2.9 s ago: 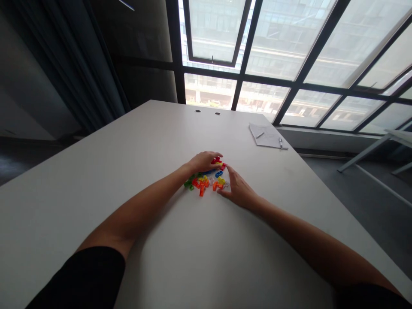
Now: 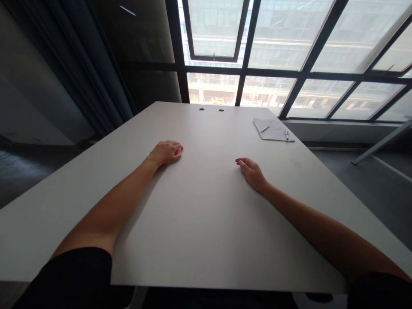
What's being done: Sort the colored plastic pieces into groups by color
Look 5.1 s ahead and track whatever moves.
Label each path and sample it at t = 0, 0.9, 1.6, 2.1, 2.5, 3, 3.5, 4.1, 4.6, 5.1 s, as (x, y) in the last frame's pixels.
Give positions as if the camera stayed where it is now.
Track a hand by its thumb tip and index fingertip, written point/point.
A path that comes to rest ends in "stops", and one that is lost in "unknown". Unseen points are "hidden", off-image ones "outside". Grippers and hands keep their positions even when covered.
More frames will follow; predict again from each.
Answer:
pile of colored plastic pieces: (169, 152) (161, 155) (161, 155) (161, 155) (162, 157) (176, 159) (212, 183) (222, 205) (223, 206) (213, 203)
yellow plastic piece: hidden hidden hidden hidden hidden hidden hidden (247, 202) (252, 211) (252, 211)
left hand: (180, 153)/(183, 149) (214, 187)/(212, 169) (214, 186)/(212, 169) (168, 143)/(167, 134) (170, 142)/(172, 140) (186, 147)/(188, 147) (224, 176)/(229, 171) (228, 210)/(240, 197) (226, 204)/(236, 195) (228, 198)/(229, 194)
right hand: (239, 162)/(235, 162) (223, 190)/(226, 169) (224, 189)/(225, 170) (228, 178)/(227, 165) (229, 178)/(228, 166) (229, 178)/(228, 166) (232, 172)/(230, 163) (234, 174)/(230, 174) (237, 183)/(230, 186) (234, 189)/(231, 186)

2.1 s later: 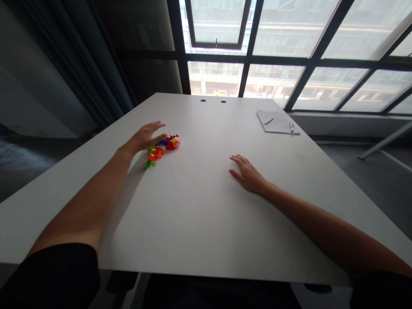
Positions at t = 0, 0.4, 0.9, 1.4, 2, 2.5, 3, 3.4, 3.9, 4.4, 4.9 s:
pile of colored plastic pieces: (162, 148) (163, 150) (177, 152) (212, 176) (223, 198) (223, 199) (214, 197) stops
bunch of red plastic pieces: hidden hidden hidden hidden (229, 192) (231, 191) (233, 187) (233, 186) (230, 157) (224, 147) (220, 139)
yellow plastic piece: hidden hidden hidden hidden (248, 196) (253, 205) stops
left hand: (168, 136)/(167, 126) (170, 135)/(173, 132) (186, 140)/(189, 140) (225, 170)/(231, 164) (229, 203)/(241, 191) (227, 198)/(237, 189) (229, 192)/(230, 187) (225, 184)/(227, 183) (228, 214)/(233, 217) (236, 260)/(236, 261) (236, 260)/(240, 258)
right hand: (229, 171)/(229, 159) (231, 172)/(230, 159) (231, 171)/(229, 159) (234, 165)/(232, 157) (236, 167)/(232, 168) (238, 176)/(231, 179) (235, 182)/(232, 179) (233, 192)/(229, 187) (231, 155)/(228, 155) (222, 145)/(222, 141) (217, 144)/(217, 137)

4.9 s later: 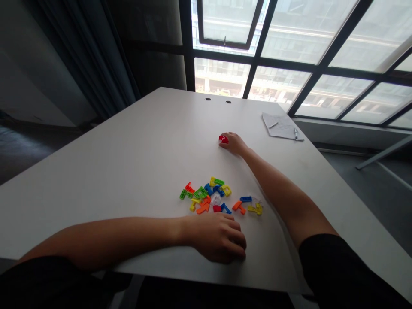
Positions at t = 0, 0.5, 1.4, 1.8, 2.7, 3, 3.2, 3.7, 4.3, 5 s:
red plastic piece: (217, 209) (217, 209) (217, 209) (217, 209) (231, 151) (232, 143) (229, 140) stops
yellow plastic piece: (227, 190) (227, 190) (227, 190) (227, 190) (227, 190) (227, 190) (227, 190) (227, 190) (227, 190) (227, 180)
left hand: (236, 263)/(240, 262) (239, 264)/(238, 264) (195, 178)/(196, 177) (195, 191)/(197, 188) (204, 184)/(203, 183) (204, 178)/(204, 180) stops
right hand: (220, 144)/(221, 137) (225, 142)/(223, 142) (239, 183)/(236, 185) (238, 202)/(234, 199) (235, 149)/(232, 147) (236, 141)/(233, 139) (232, 141)/(231, 137) (225, 161)/(223, 162) (230, 180)/(226, 177) (230, 183)/(223, 179)

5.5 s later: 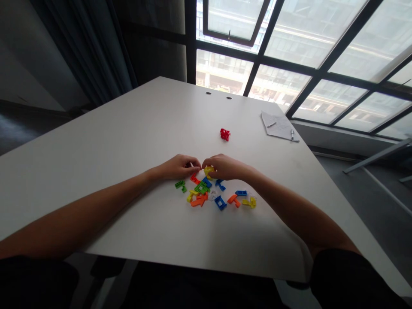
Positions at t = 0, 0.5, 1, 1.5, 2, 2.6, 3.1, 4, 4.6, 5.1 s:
yellow plastic piece: (210, 169) (209, 167) (237, 143) (247, 130) (242, 136) stops
yellow plastic piece: (207, 173) (207, 172) (235, 147) (242, 139) stops
yellow plastic piece: (191, 196) (191, 196) (191, 196) (191, 196) (191, 196) (188, 197) (238, 182) (254, 193) (242, 146) (242, 145)
yellow plastic piece: (249, 203) (249, 203) (249, 203) (249, 203) (249, 203) (249, 203) (249, 203) (260, 191) (249, 146) (249, 148)
right hand: (211, 173)/(202, 171) (211, 173)/(202, 169) (238, 146)/(234, 141) (246, 132)/(246, 128) (244, 141)/(240, 134) (191, 199)/(193, 199) (242, 182)/(236, 183) (257, 193)/(252, 190) (245, 147)/(248, 140) (248, 150)/(252, 142)

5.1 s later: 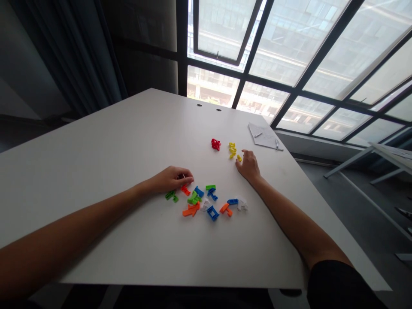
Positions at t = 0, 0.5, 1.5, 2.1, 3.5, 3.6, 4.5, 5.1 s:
blue plastic piece: (212, 194) (212, 194) (212, 194) (228, 181) (250, 149) stops
blue plastic piece: (199, 191) (199, 191) (199, 191) (199, 191) (201, 191) (203, 191) (251, 151) (251, 152)
right hand: (238, 160)/(241, 151) (234, 157)/(232, 151) (218, 195)/(212, 191) (233, 183)/(226, 182) (200, 194)/(192, 192) (203, 194)/(195, 191) (251, 152)/(251, 148) (232, 203)/(226, 201)

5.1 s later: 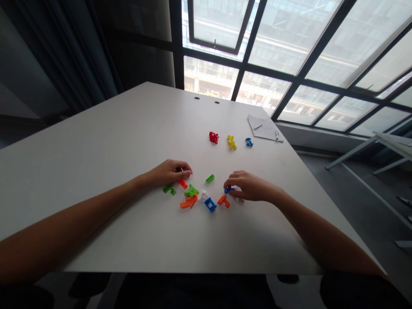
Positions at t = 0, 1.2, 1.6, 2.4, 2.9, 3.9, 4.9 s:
blue plastic piece: (229, 190) hidden (249, 147) stops
blue square plastic piece: (210, 204) (210, 204) (210, 204) (211, 203) (253, 152) (250, 151) (250, 151)
green plastic piece: (191, 191) (191, 191) (191, 191) (191, 191) (191, 191) (191, 191) (196, 183)
left hand: (192, 174)/(191, 177) (192, 174)/(191, 177) (192, 174)/(191, 177) (192, 174)/(191, 176) (192, 174)/(191, 177) (187, 177)/(193, 175) (195, 184)/(202, 182)
right hand: (230, 194)/(223, 193) (243, 154)/(241, 150) (204, 208)/(208, 191) (213, 209)/(208, 203) (253, 154)/(250, 151) (220, 178)/(215, 173) (213, 180)/(205, 178)

